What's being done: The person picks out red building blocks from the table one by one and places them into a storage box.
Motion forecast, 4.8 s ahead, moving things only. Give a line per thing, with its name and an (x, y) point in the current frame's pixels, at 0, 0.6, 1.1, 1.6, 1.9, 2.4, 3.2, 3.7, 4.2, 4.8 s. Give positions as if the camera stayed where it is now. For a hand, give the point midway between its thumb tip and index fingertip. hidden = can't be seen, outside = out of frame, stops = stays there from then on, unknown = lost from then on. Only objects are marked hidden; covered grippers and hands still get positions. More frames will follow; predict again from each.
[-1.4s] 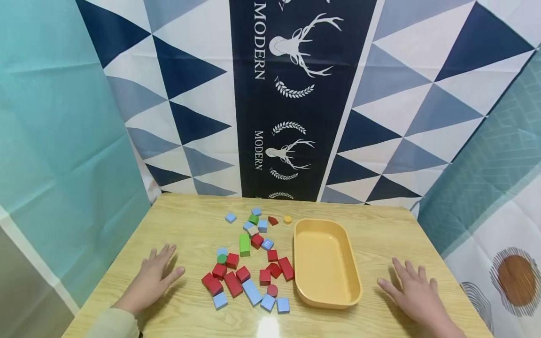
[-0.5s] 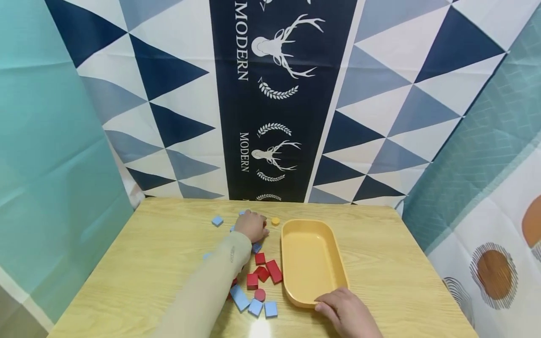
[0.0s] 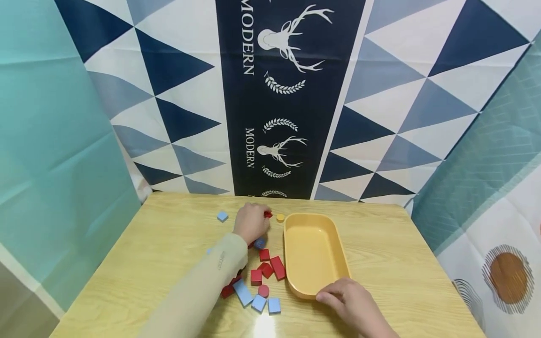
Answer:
red wedge block: (268, 214) (295, 262) stops
red cube block: (248, 240) (248, 240) (249, 240) (249, 242) (250, 242) (294, 257) (299, 276) stops
red cube block: (256, 277) (256, 277) (256, 277) (256, 277) (256, 277) (256, 277) (256, 277) (256, 275) (257, 278) (294, 278)
left hand: (280, 218) (307, 253) (264, 240) (260, 244) (262, 243) (307, 258) (279, 257) (265, 275) (266, 279) (304, 278)

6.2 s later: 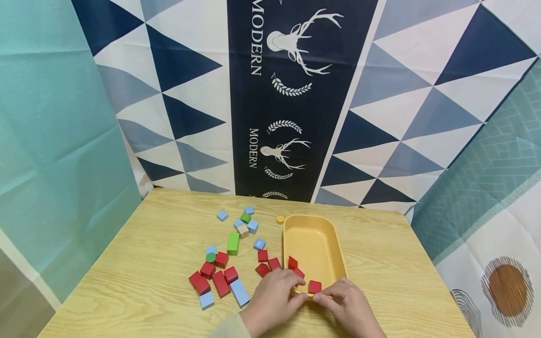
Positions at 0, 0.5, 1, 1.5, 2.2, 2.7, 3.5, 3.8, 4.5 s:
red cube block: (263, 255) (263, 255) (265, 260) hidden hidden (289, 266) (293, 275) stops
left hand: (315, 290) (281, 259) (275, 260) (279, 278) (280, 280) (302, 267) (308, 278) stops

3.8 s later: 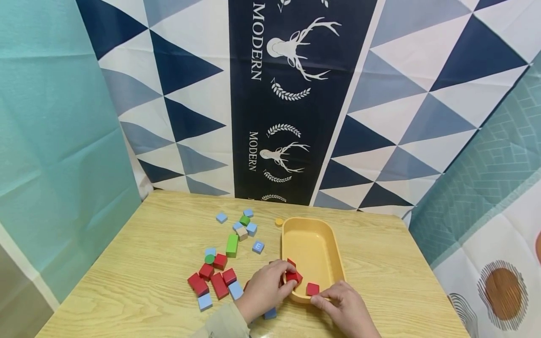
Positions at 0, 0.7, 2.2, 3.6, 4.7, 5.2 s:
red cube block: (291, 277) (291, 277) (300, 289) stops
long red block: hidden hidden (277, 268) (288, 250) (293, 270) (293, 270)
left hand: (305, 279) (305, 279) (297, 264) (299, 251) (261, 274) (218, 292)

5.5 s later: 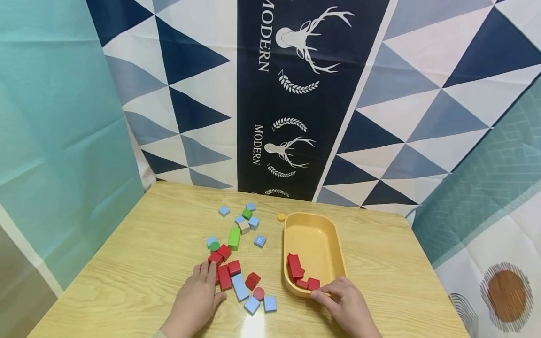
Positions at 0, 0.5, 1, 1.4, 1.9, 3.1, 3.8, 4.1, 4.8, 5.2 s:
red cube block: (216, 277) (238, 271) (257, 265) (266, 249) (300, 253) (311, 241) stops
red cube block: (224, 252) (250, 238) (256, 235) (256, 235) (256, 235) (254, 231) (294, 236) (295, 241) (296, 253) (297, 259)
red cube block: (216, 258) (244, 244) (258, 248) stops
long red block: (225, 277) (253, 262) (266, 263) stops
red cube block: (234, 268) (264, 264) (276, 263) stops
small red block: (252, 281) (268, 280) stops
long green block: (234, 238) (245, 228) stops
long light blue block: (240, 286) (250, 289) stops
left hand: (229, 278) (255, 262) (267, 267) (278, 250) (303, 256) (279, 244) (309, 239) (322, 269) (319, 269) (279, 246)

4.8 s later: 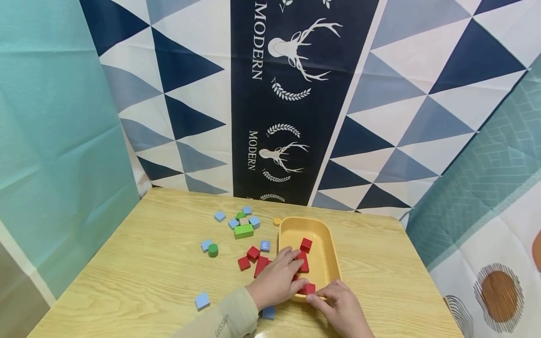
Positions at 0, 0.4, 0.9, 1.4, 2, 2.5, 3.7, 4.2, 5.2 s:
red cube block: (253, 253) (255, 255) (258, 257) (288, 254) (289, 265) (287, 268) stops
left hand: (314, 273) (274, 249) (269, 255) (304, 255) (304, 266) (304, 268) (258, 268) stops

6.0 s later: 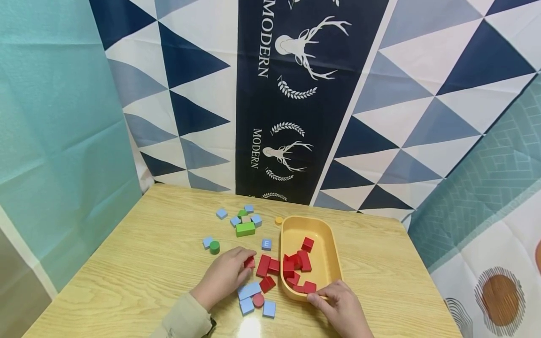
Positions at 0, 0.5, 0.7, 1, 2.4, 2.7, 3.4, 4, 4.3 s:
red cube block: (249, 263) (283, 268) (285, 270) (289, 276) (299, 277) (299, 277) (299, 277) hidden hidden
long red block: (264, 266) (264, 266) (264, 266) (264, 266) (266, 264) (262, 261) (244, 251) (296, 272) (305, 283)
left hand: (263, 260) (295, 268) (299, 270) (302, 275) (280, 273) (275, 267) (253, 259) (300, 273) (285, 257)

